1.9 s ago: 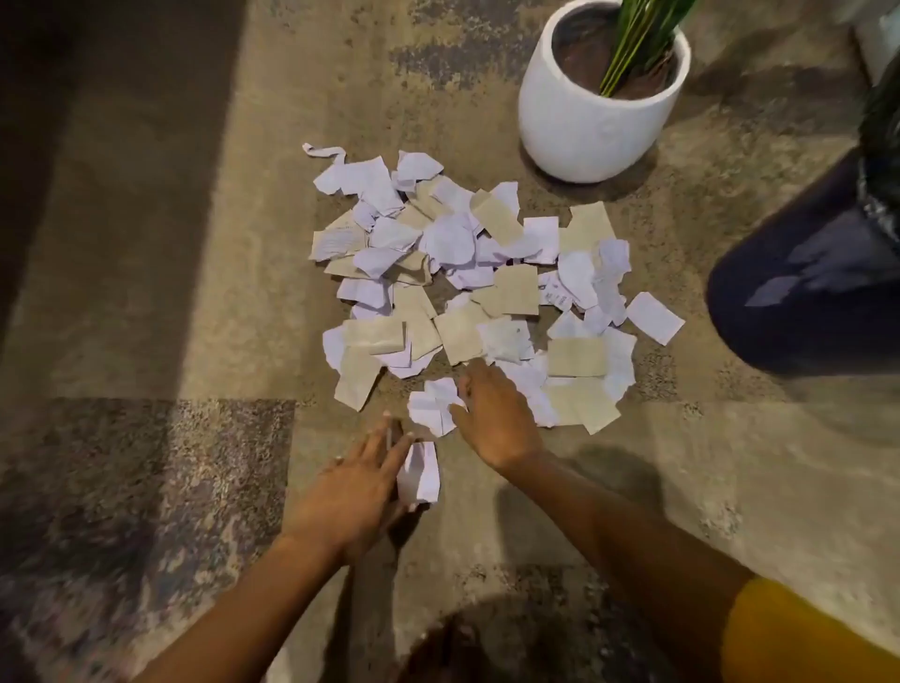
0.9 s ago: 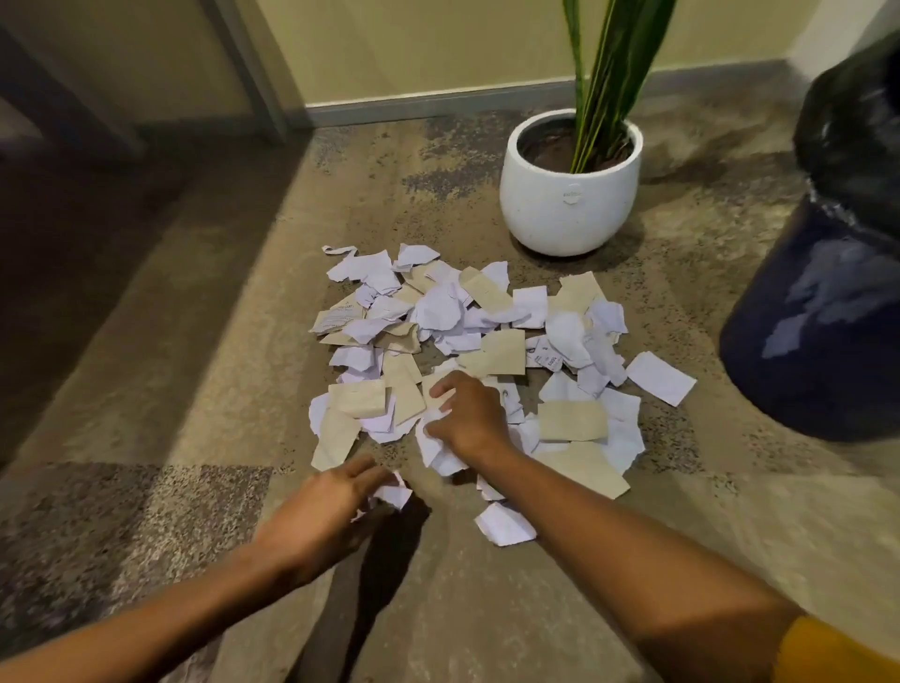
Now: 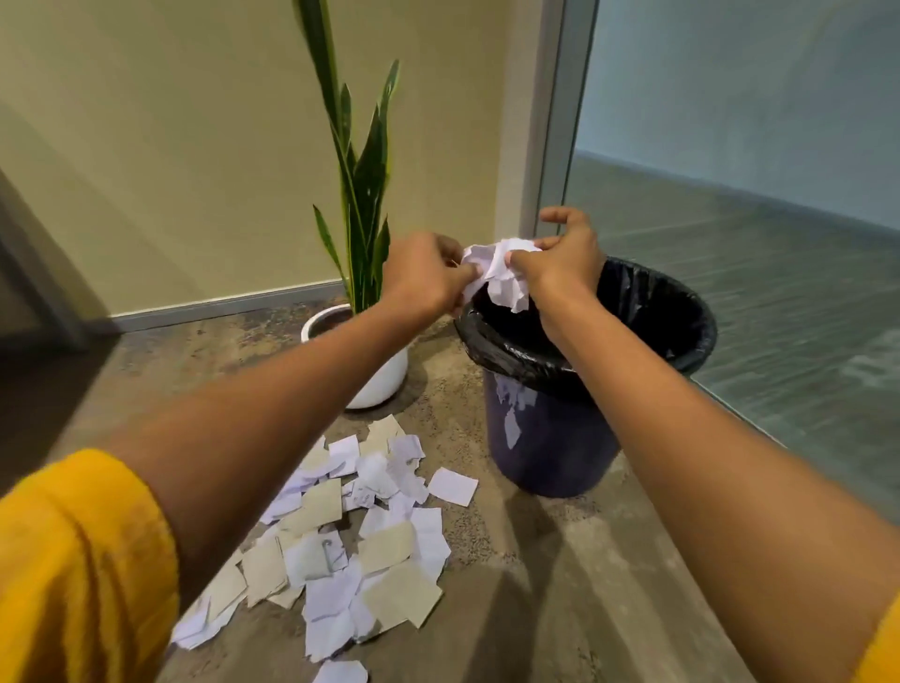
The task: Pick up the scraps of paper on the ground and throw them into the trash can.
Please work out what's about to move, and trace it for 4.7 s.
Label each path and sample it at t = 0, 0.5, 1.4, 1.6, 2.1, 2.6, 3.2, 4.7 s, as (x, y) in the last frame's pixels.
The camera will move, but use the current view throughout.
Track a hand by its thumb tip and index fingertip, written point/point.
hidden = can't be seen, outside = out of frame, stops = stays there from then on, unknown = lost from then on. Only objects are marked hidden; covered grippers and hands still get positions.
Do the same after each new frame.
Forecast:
folded white paper scrap: (478, 263) (524, 333) hidden hidden hidden hidden hidden hidden
crumpled white paper scraps: (510, 275) (554, 338) hidden hidden hidden hidden hidden hidden
white paper scraps: (340, 673) (340, 673) (340, 673) (340, 673) (343, 581) (339, 505) (345, 466) (464, 300)
beige paper scraps: (402, 596) (402, 596) (402, 596) (402, 596) (380, 587) (395, 594) (392, 621) (552, 298)
left hand: (480, 266)/(472, 273) (507, 293)/(503, 293) (348, 677)/(345, 561) outside/(356, 572) (338, 596)/(350, 569) (321, 504)/(324, 501) (322, 464)/(323, 452) (438, 302)/(439, 303)
right hand: (520, 260)/(545, 216) (535, 288)/(559, 256) (383, 580)/(365, 527) (399, 630)/(358, 544) (413, 596)/(375, 536) (409, 543)/(399, 534) (377, 619)/(372, 557) (562, 289)/(566, 256)

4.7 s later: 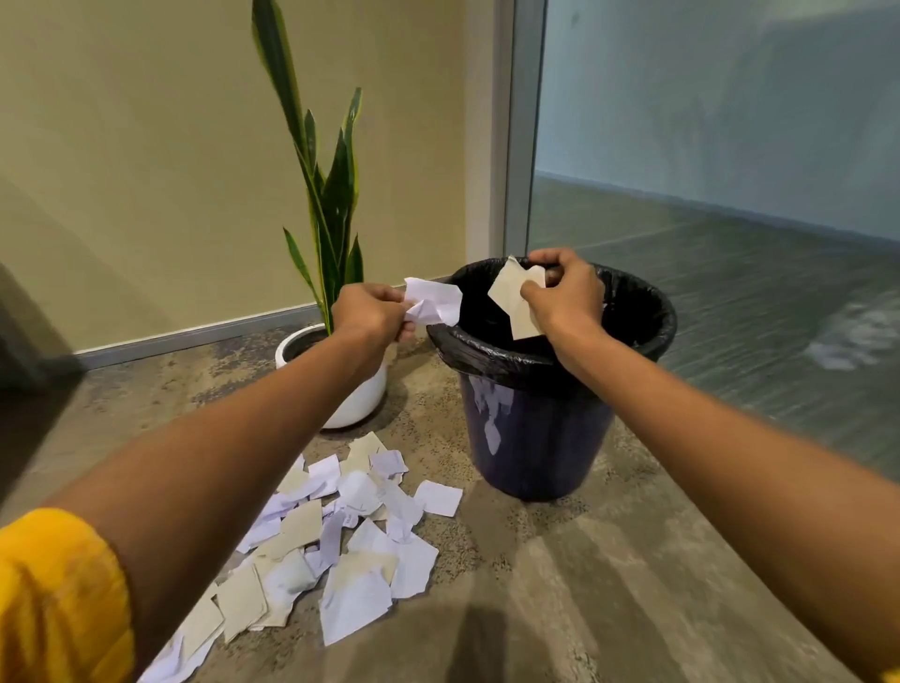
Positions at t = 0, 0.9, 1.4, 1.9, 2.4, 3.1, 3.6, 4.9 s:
white and beige paper scraps: (357, 591) (357, 591) (357, 591) (362, 572) (336, 440) (407, 300) hidden hidden
bunch of white paper scraps: (411, 563) (411, 563) (411, 563) (408, 564) (400, 472) (510, 298) hidden hidden
left hand: (407, 306)/(408, 306) (383, 374)/(383, 378) (357, 587)/(370, 526) (354, 577)/(351, 552) (342, 445)/(326, 447) (416, 291)/(404, 310) (483, 280)/(462, 300) (380, 522)/(383, 472)
right hand: (526, 287)/(527, 256) (407, 349)/(390, 338) (403, 584)/(394, 527) (418, 569)/(413, 522) (406, 464)/(420, 466) (520, 281)/(531, 286) (529, 303)/(536, 303) (409, 519)/(422, 470)

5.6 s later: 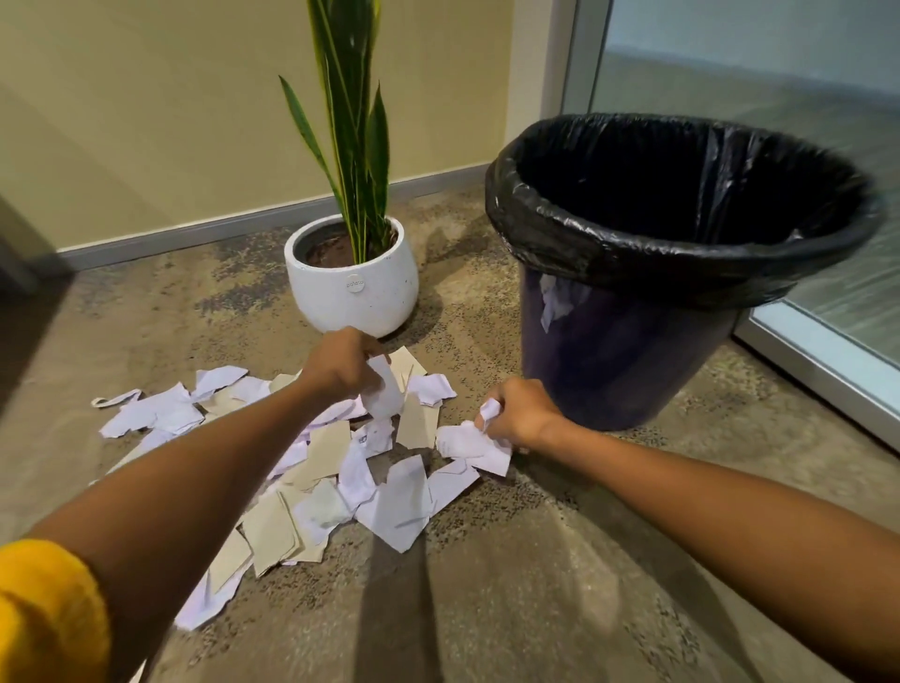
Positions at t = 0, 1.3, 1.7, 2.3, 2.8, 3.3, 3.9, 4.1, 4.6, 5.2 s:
rounded white paper scrap: (381, 390) (592, 149) hidden hidden hidden hidden hidden hidden hidden hidden
rectangular white paper scraps: (481, 439) (648, 174) hidden hidden hidden hidden hidden hidden hidden hidden
flat white paper scrap: (395, 510) (395, 510) (395, 510) (395, 510) (395, 510) (403, 541) (399, 485) (390, 457) (370, 541) (381, 383)
small stack of white paper scraps: (451, 483) (451, 483) (451, 483) (451, 483) (451, 483) (449, 495) (475, 529) (479, 533) (476, 535) (450, 406)
left hand: (376, 383)/(380, 359) (566, 126)/(553, 152) (525, 160)/(534, 155) (364, 410)/(370, 391) (400, 542)/(391, 481) (397, 564)/(419, 486) (384, 476)/(383, 467) (376, 456)/(370, 450) (364, 533)/(368, 511) (378, 350)/(360, 373)
right hand: (485, 428)/(483, 418) (676, 152)/(658, 140) (620, 162)/(614, 139) (412, 438)/(401, 424) (409, 509)/(419, 449) (442, 488)/(454, 469) (483, 531)/(474, 494) (484, 533)/(482, 497) (480, 527)/(466, 500) (464, 405)/(478, 397)

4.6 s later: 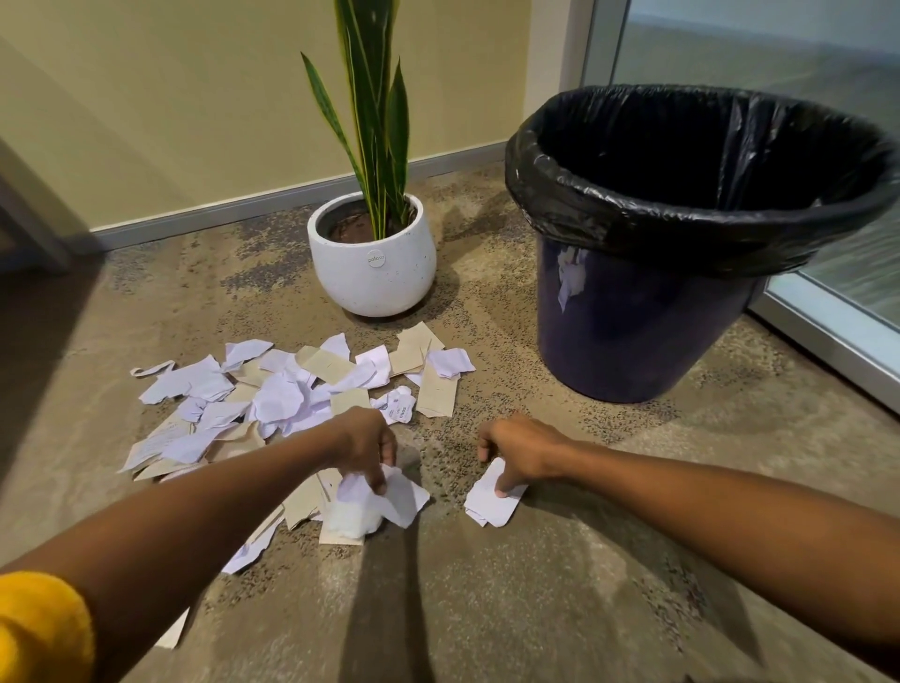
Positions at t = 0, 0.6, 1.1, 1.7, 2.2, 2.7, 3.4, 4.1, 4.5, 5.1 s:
flat white paper scrap: (395, 494) (408, 346) (533, 54) hidden hidden hidden hidden hidden hidden hidden
small stack of white paper scraps: (494, 494) (472, 369) (578, 152) hidden hidden hidden hidden hidden hidden hidden
creased white paper scraps: (352, 514) (352, 514) (352, 514) (352, 514) (352, 514) (352, 514) (381, 499) (402, 374) (450, 179) hidden
beige paper scrap: (305, 499) (305, 499) (305, 499) (305, 499) (305, 499) (305, 499) (333, 501) (372, 490) (436, 286) (618, 138)
left hand: (388, 492)/(391, 473) (401, 319)/(384, 341) (488, 86)/(481, 103) (649, 79)/(642, 88) (441, 256)/(467, 255) (317, 513)/(296, 446) (354, 516)/(335, 468) (353, 466)/(359, 463) (403, 251)/(416, 247) (567, 126)/(593, 107)
right hand: (496, 489)/(484, 465) (483, 372)/(497, 363) (561, 149)/(567, 138) (671, 136)/(685, 103) (444, 275)/(438, 272) (346, 525)/(380, 456) (383, 527)/(396, 487) (401, 404)/(428, 398) (447, 197)/(474, 214) (638, 120)/(650, 143)

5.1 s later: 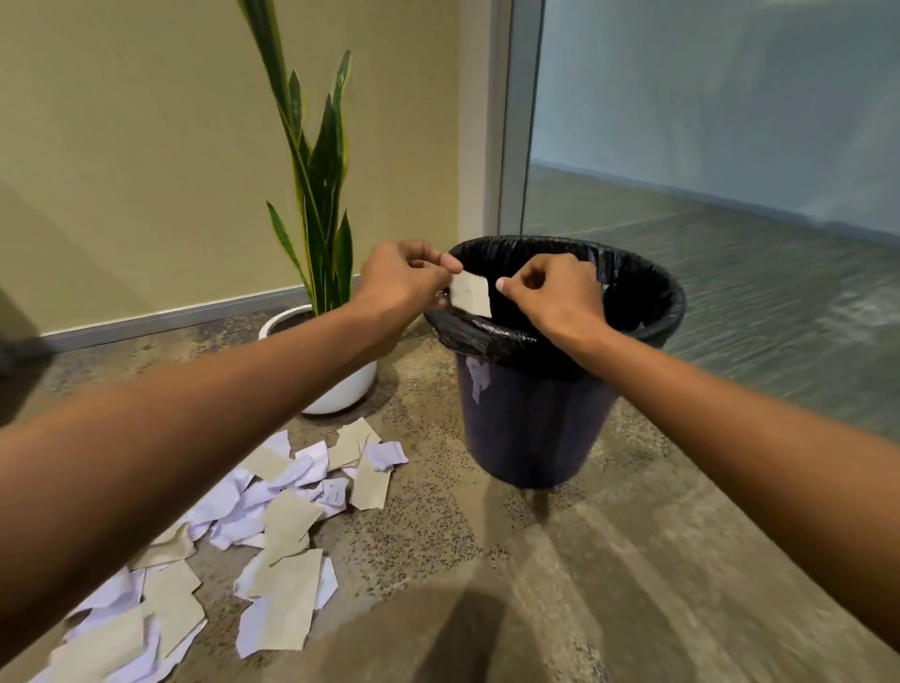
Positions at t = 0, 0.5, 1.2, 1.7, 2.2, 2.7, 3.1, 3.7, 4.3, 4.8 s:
large beige paper scraps: (288, 599) (288, 599) (288, 599) (308, 577) (340, 491) (444, 256) hidden hidden hidden hidden
mixed beige and white scraps: (371, 484) (371, 484) (371, 484) (371, 484) (371, 484) (371, 484) (371, 484) (371, 484) (356, 491) (344, 495)
left hand: (445, 281)/(457, 272) (368, 373)/(375, 364) (274, 572)/(259, 573) (278, 583)/(264, 579) (321, 507)/(313, 490) (293, 591)/(296, 543) (295, 605)/(314, 535) (292, 584)/(290, 526) (314, 555)/(308, 496) (280, 523)/(291, 512)
right hand: (499, 274)/(509, 289) (365, 365)/(372, 373) (279, 611)/(307, 548) (320, 585)/(326, 560) (354, 490)/(346, 459) (453, 256)/(457, 244) (480, 274)/(492, 268) (323, 404)/(319, 398) (325, 524)/(326, 465) (355, 488)/(356, 487)

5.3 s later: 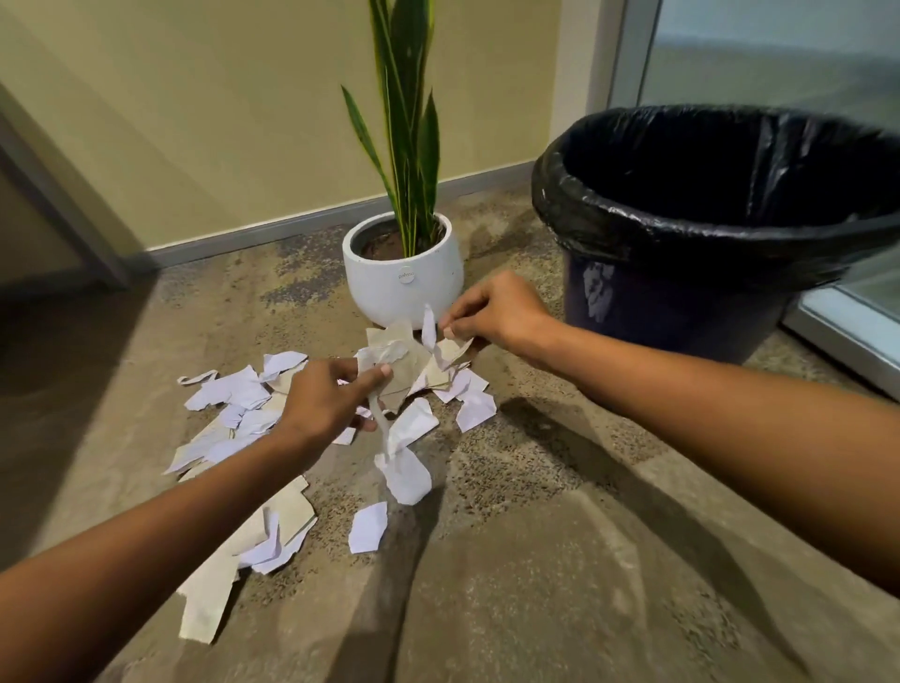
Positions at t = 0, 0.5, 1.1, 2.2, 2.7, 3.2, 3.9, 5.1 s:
bunch of beige and white scraps: (388, 366) (462, 140) (611, 188) hidden hidden hidden hidden hidden
mixed beige and white scraps: (442, 352) (509, 171) hidden hidden hidden hidden hidden hidden
thin white paper scraps: (404, 465) (409, 470) (409, 470) (409, 470) (419, 452) (426, 386) (609, 120) hidden
small white paper scrap: (475, 410) (475, 410) (475, 410) (475, 410) (472, 434) (455, 352) (647, 118) hidden
left hand: (388, 367)/(380, 391) (463, 135)/(455, 166) (613, 138)/(599, 121) (410, 462)/(429, 402) (410, 478)/(428, 434) (417, 388)/(417, 378) (576, 118)/(570, 105) (613, 162)/(607, 102)
right hand: (449, 335)/(447, 325) (527, 119)/(525, 113) (666, 120)/(670, 117) (467, 438)/(456, 389) (478, 453)/(470, 412) (450, 365)/(465, 355) (647, 116)/(659, 116) (678, 111)/(636, 103)

